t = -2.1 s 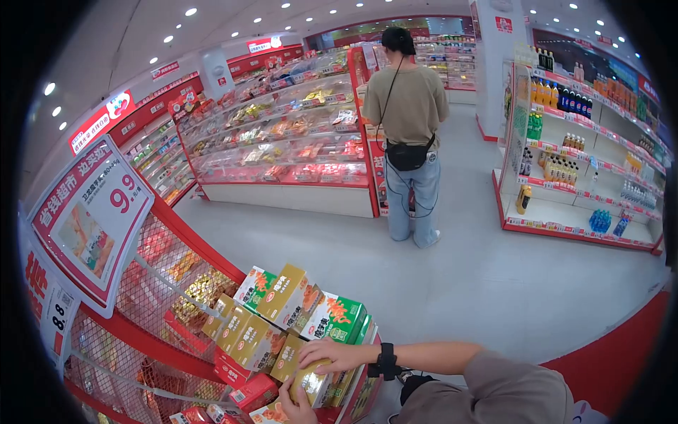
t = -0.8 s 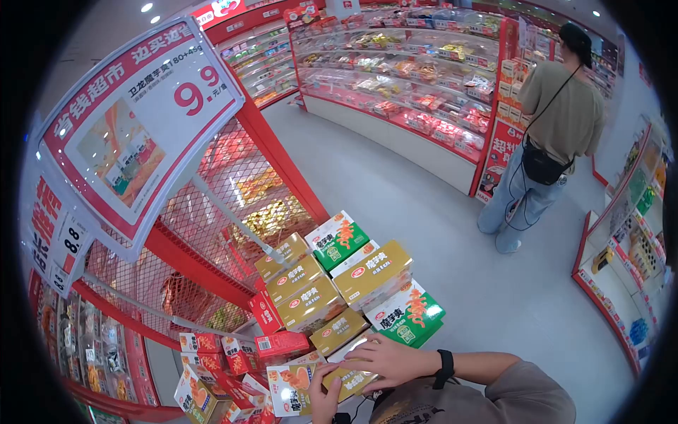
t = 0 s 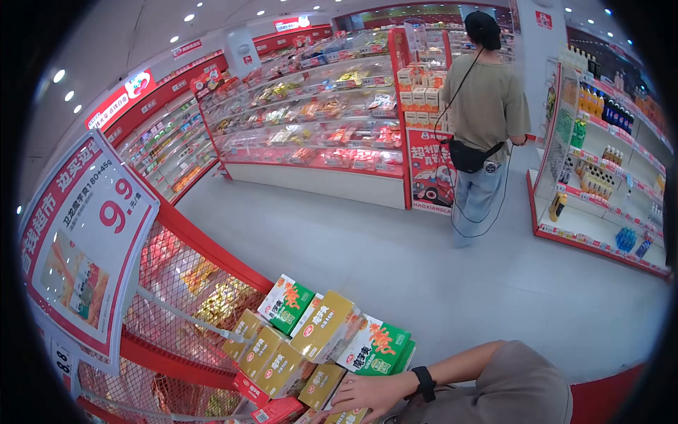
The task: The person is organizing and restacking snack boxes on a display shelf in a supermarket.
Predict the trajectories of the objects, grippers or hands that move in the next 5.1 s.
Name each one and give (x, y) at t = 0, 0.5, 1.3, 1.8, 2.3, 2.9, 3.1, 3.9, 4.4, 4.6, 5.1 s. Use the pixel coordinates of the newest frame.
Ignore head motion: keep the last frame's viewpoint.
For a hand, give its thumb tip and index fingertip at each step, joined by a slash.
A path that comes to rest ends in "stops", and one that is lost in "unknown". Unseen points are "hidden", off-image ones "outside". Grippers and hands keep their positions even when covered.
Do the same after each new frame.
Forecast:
left hand: (332, 422)/(326, 412) (334, 421)/(325, 411) (331, 419)/(323, 410) (331, 420)/(324, 411) outside/(330, 417) (336, 423)/(329, 414) (335, 423)/(329, 414) (335, 423)/(329, 414) outside/(314, 423) outside/(314, 418) (326, 398)/(301, 394)
right hand: outside/(327, 414) outside/(331, 416) outside/(330, 416) outside/(330, 417) outside/(327, 412) outside/(328, 412) (362, 423)/(328, 413) outside/(328, 411) (373, 403)/(337, 387) (376, 403)/(341, 387) (384, 407)/(352, 394)

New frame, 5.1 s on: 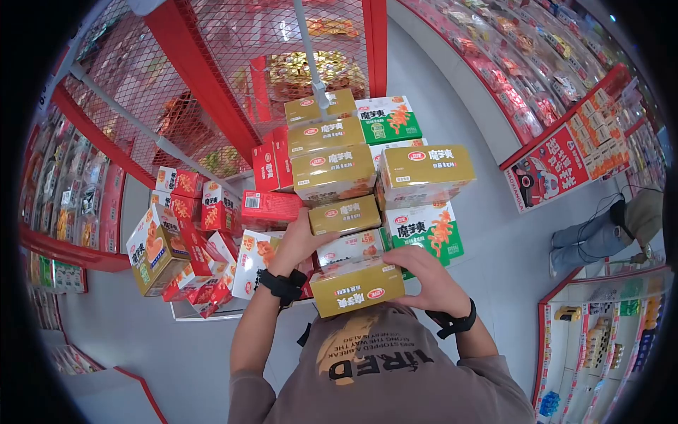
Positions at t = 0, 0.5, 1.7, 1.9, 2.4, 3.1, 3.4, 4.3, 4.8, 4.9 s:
gold konjac snack box: (357, 287) (359, 284) (358, 282) (359, 282) (357, 281) (358, 276) (357, 276) (337, 214) (340, 207) (342, 204)
left hand: (335, 236)/(313, 211) (332, 240)/(320, 207) (325, 240)/(327, 222) (302, 208)/(300, 190) (310, 202)/(312, 164) (327, 312)/(327, 250) (334, 305)/(329, 259) (316, 245)/(306, 201) (320, 238)/(301, 194) (318, 231)/(300, 190)
right hand: (391, 300)/(385, 259) (391, 295)/(387, 253) (390, 296)/(386, 250) (389, 296)/(386, 251) (387, 296)/(385, 249) (387, 292)/(384, 244) (387, 290)/(382, 242) (418, 262)/(424, 227) (458, 218)/(479, 180) (459, 197)/(484, 151)

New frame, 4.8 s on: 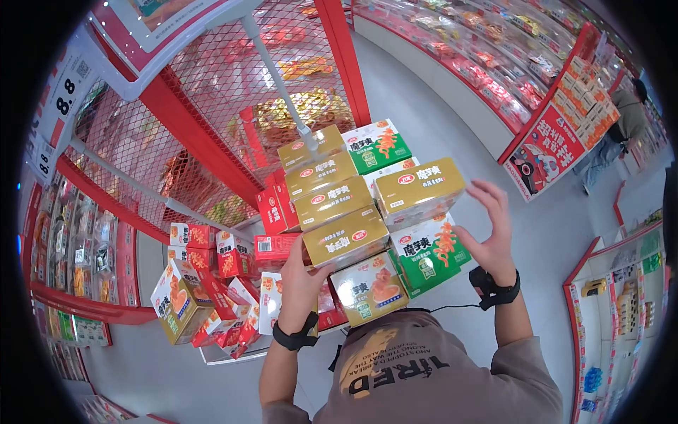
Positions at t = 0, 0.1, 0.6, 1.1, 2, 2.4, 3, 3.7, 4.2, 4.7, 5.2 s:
gold konjac snack box: (345, 238) (346, 236) (344, 238) (350, 249) (368, 293) (339, 287) (336, 239) (343, 240) (331, 291) (324, 293) (333, 293)
gold konjac snack box: (420, 192) (420, 192) (417, 193) (417, 193) (419, 191) (419, 191) (412, 193) (444, 202) (413, 248) (391, 307) (373, 288)
left hand: (331, 270)/(307, 232) (329, 264)/(306, 229) (336, 263)/(307, 230) (338, 277)/(318, 249) (346, 321)/(350, 307) (328, 304)/(304, 260) (324, 267)/(300, 235) (330, 267)/(304, 229) (341, 326)/(307, 296) (337, 331)/(302, 296) (352, 339)/(320, 296)
right hand: (454, 229)/(466, 189) (451, 209)/(465, 161) (434, 208)/(436, 159) (436, 207)/(438, 159) (357, 309)/(368, 261) (358, 307)/(329, 262) (428, 213)/(427, 157) (452, 222)/(461, 174) (425, 274)/(434, 217) (408, 306)/(382, 273) (393, 282)/(350, 286)

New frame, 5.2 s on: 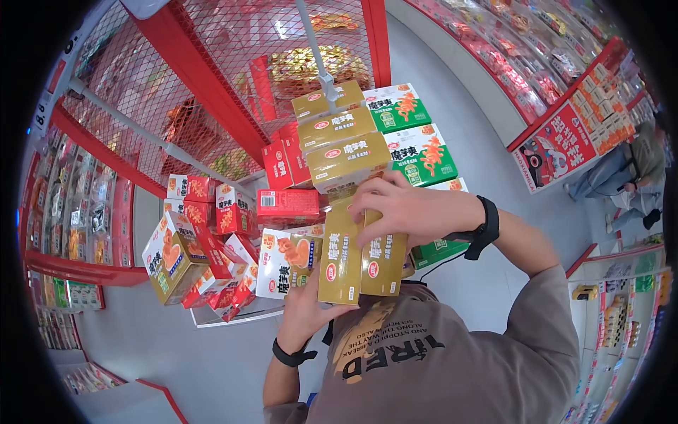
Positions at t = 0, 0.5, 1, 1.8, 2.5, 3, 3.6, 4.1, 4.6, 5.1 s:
gold konjac snack box: (341, 254) (352, 246) (350, 244) (346, 216) (347, 223) stops
gold konjac snack box: (385, 252) (393, 247) (390, 233) (382, 208) (380, 213) (388, 219) stops
gold konjac snack box: (288, 264) (288, 264) (288, 264) (288, 264) (287, 264) (286, 268) (335, 105) (334, 101) (335, 113) (355, 94)
left hand: (355, 307)/(325, 257) (371, 301)/(330, 246) (369, 287)/(328, 239) (373, 264)/(331, 217) (275, 279)/(251, 268) (273, 284)/(245, 270) (315, 153)/(278, 79) (318, 138)/(296, 111) (306, 141)/(281, 106) (338, 191)/(315, 150)
right hand: (406, 248)/(363, 247) (408, 241)/(375, 250) (405, 205)/(373, 187) (388, 260)/(382, 188) (393, 265)/(382, 206) (412, 241)/(407, 192) (367, 146)/(360, 74) (361, 122)/(368, 78) (379, 155)/(378, 91) (388, 130)/(388, 80)

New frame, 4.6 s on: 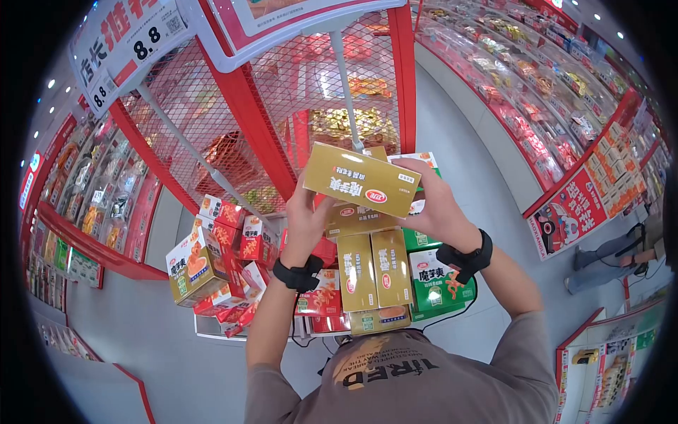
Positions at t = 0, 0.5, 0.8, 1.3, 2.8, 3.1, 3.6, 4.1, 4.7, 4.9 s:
gold konjac snack box: (360, 181) (378, 167) (391, 175) (378, 209) (357, 170) (362, 158) stops
gold konjac snack box: (196, 267) (196, 267) (196, 267) (196, 267) (193, 264) (193, 263) (241, 245) (365, 233) (355, 302) (386, 275)
left hand: (334, 197)/(318, 164) (354, 243)/(340, 206) (369, 262)/(365, 225) (411, 303)/(370, 217) (183, 274)/(178, 278) (180, 275)/(178, 275) (216, 296)/(179, 264) (327, 276)/(296, 226) (327, 272)/(331, 239) (349, 258)/(335, 212)
right hand: (391, 219)/(397, 166) (402, 198)/(408, 155) (414, 193)/(430, 160) (416, 276)/(417, 233) (405, 192)/(409, 138) (425, 185)/(425, 141) (415, 273)/(396, 211) (394, 269)/(405, 198) (417, 358)/(389, 255) (401, 353)/(408, 224)

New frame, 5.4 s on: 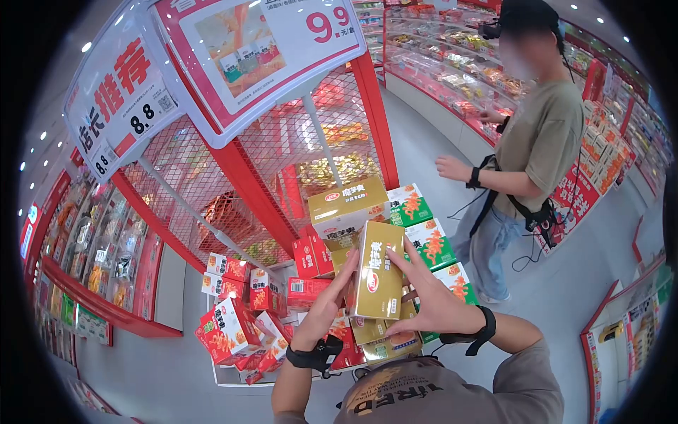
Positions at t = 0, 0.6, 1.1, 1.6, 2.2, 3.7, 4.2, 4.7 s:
gold konjac snack box: (377, 271) (365, 242) (359, 232) (357, 232) stops
left hand: (349, 314)/(353, 254) (348, 293)/(325, 249) (345, 274)/(315, 237) (344, 265)/(329, 242) (346, 274)/(333, 252) (345, 285)/(344, 275) (352, 313)/(333, 291) (364, 321)/(350, 303)
right hand: (390, 336)/(388, 251) (388, 262)/(398, 226) (387, 256)/(397, 209) (377, 261)/(387, 213) (384, 268)/(389, 222) (401, 275)/(401, 263) (413, 280)/(412, 257) (410, 340)/(399, 296)

